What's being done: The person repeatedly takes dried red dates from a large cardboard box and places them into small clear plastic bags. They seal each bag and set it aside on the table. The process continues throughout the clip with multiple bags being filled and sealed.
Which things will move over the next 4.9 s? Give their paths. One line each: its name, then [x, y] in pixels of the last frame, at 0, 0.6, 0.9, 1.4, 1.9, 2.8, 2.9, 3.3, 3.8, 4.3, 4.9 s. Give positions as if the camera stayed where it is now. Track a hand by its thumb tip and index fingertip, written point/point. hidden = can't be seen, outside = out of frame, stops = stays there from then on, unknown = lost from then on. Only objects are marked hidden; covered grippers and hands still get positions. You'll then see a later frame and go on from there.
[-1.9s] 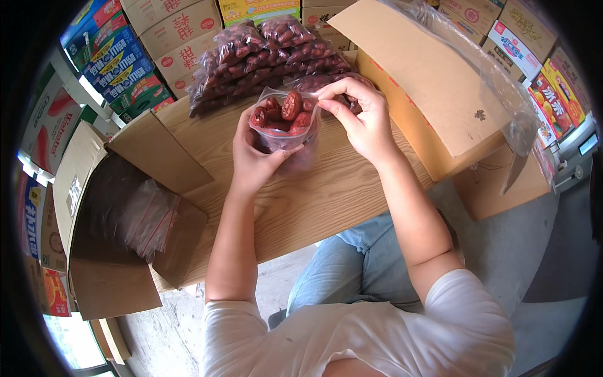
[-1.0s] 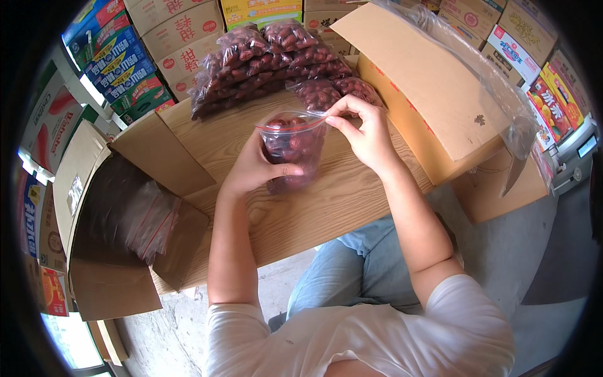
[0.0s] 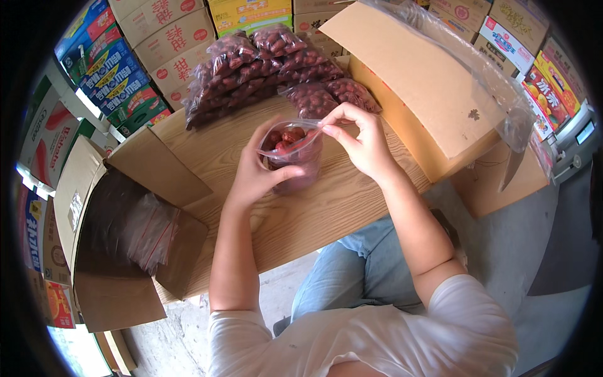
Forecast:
clear zip bag full of red dates: [294, 156] [294, 164] [288, 168] [284, 170] [295, 155] [292, 158] [292, 157] [285, 155] [288, 152] stops
a few dried red dates: hidden [288, 136] [277, 145] [279, 147] [325, 87] hidden hidden hidden hidden hidden hidden
left hand: [303, 162]/[284, 120] [297, 153]/[289, 124] [290, 156]/[288, 128] [292, 153]/[288, 134] [298, 153]/[288, 128] [294, 151]/[288, 132] [294, 150]/[287, 131] [280, 142]/[274, 130] [278, 141]/[273, 134] [276, 142]/[272, 136] [280, 142]/[276, 134]
right hand: [325, 129]/[328, 125] [280, 150]/[296, 130] [279, 155]/[288, 133] [279, 152]/[285, 137] [313, 93]/[324, 86] [326, 127]/[326, 124] [326, 119]/[327, 117] [306, 108]/[306, 109] [309, 118]/[310, 117] [309, 119]/[309, 115] [302, 125]/[303, 121]

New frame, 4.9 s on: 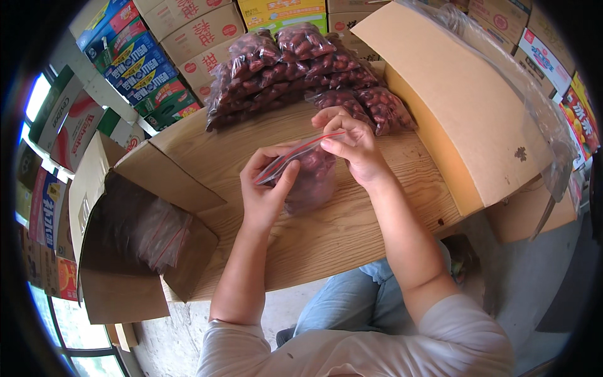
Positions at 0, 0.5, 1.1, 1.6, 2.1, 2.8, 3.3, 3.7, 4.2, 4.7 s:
left hand: [297, 162]/[294, 152] [298, 163]/[295, 154] [273, 154]/[272, 150] [267, 153]/[264, 156] [262, 150]/[262, 150] [276, 154]/[272, 157] [283, 158]/[280, 159] stops
right hand: [323, 145]/[324, 139] [321, 149]/[320, 146] [320, 140]/[321, 137] [321, 138]/[323, 135] [322, 137]/[324, 134] [321, 140]/[324, 140] [313, 149]/[317, 135] [301, 149]/[304, 144] [297, 156]/[303, 150] [308, 146]/[316, 138]

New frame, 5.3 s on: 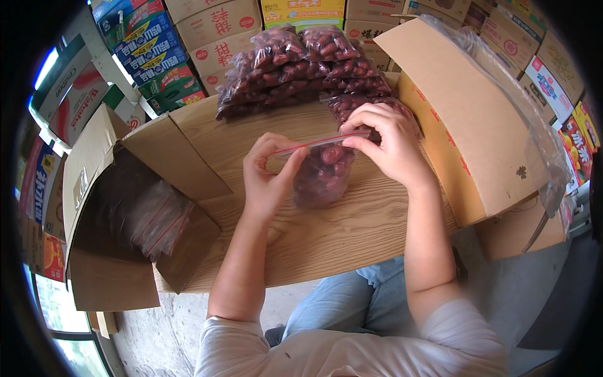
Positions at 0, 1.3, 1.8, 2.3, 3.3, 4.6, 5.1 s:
clear zip bag full of red dates: [322, 172] [321, 164] [320, 162] [314, 160] [296, 135] [310, 116] [310, 116]
left hand: [302, 152]/[300, 151] [326, 174]/[309, 141] [318, 164]/[303, 134] [307, 154]/[299, 142] [272, 145]/[270, 134] [300, 146]/[300, 141] [302, 147]/[302, 139]
right hand: [348, 138]/[357, 135] [345, 141]/[342, 121] [324, 161]/[322, 144] [322, 201]/[320, 136] [302, 149]/[284, 141] [213, 223]/[209, 216] [262, 118]/[263, 102]

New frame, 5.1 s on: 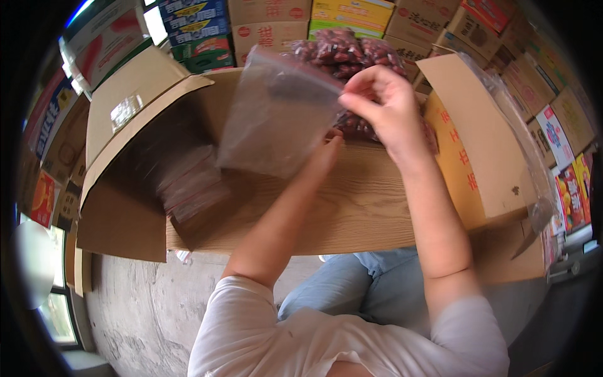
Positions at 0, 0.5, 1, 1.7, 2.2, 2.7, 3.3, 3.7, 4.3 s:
clear zip bag with red seal: [278, 115] [410, 152] [391, 160] [392, 164] [431, 151] [416, 152] [422, 155] [424, 159] [428, 161]
left hand: [341, 136]/[340, 129] [333, 129]/[334, 121] [365, 156]/[371, 142] [365, 142]/[379, 141] [401, 113]/[415, 114] [392, 125]/[406, 121] [395, 128]/[410, 126] [400, 133]/[413, 131] [399, 134]/[414, 130]
right hand: [344, 99]/[348, 88] [438, 123]/[443, 122] [410, 152]/[418, 148] [464, 194]/[468, 178] [519, 121]/[520, 113] [480, 143]/[486, 139] [481, 147]/[484, 144] [484, 147]/[487, 146] [495, 148]/[494, 153]

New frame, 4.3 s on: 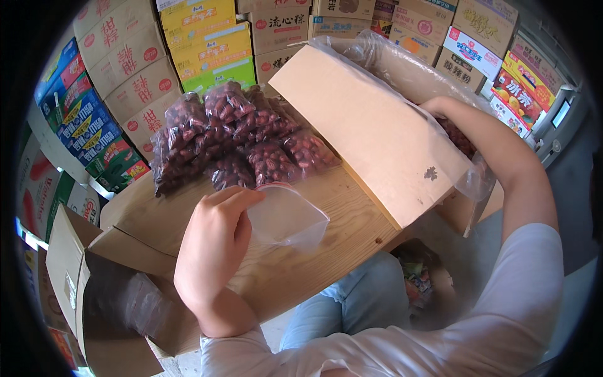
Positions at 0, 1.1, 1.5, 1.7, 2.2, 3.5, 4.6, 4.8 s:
clear zip bag with red seal: [287, 218] [302, 233] [302, 236] [297, 237] [291, 243] [299, 227] [285, 202] [273, 206]
left hand: [240, 212]/[255, 196] [254, 218]/[271, 206] [254, 222]/[271, 209] [244, 225]/[260, 211] [248, 230]/[262, 216] [261, 203]/[273, 195] [263, 188]/[268, 163] [268, 189]/[271, 167]
right hand: [402, 113]/[407, 116] [424, 134]/[424, 127] [417, 123]/[422, 125] [420, 125]/[424, 127] [430, 136]/[434, 138] [427, 123]/[419, 111] [264, 151]/[270, 152] [263, 161]/[271, 149]

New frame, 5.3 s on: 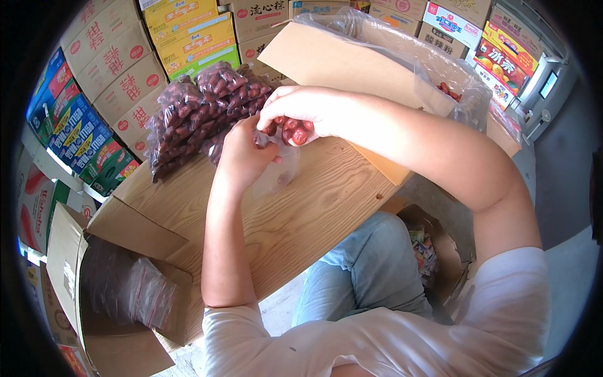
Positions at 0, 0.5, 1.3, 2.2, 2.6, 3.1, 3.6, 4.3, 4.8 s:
clear zip bag with red seal: [276, 167] [276, 168] [283, 163] [304, 161] stops
handful of dried red dates: [292, 130] [293, 130] [277, 180] [299, 184] [301, 183] [301, 183] stops
left hand: [274, 145]/[273, 127] [276, 147]/[273, 131] [278, 145]/[279, 123] [274, 161]/[293, 129] [274, 161]/[293, 129] [274, 161]/[292, 129] [272, 161]/[290, 128] [274, 162]/[289, 131] [277, 164]/[292, 133]
right hand: [259, 128]/[265, 116] [257, 123]/[262, 124] [268, 88]/[270, 98] [389, 90]/[388, 93] [393, 96]/[392, 98] [396, 98]/[395, 100] [400, 94]/[400, 97] [421, 98]/[412, 96] [418, 99]/[409, 94]

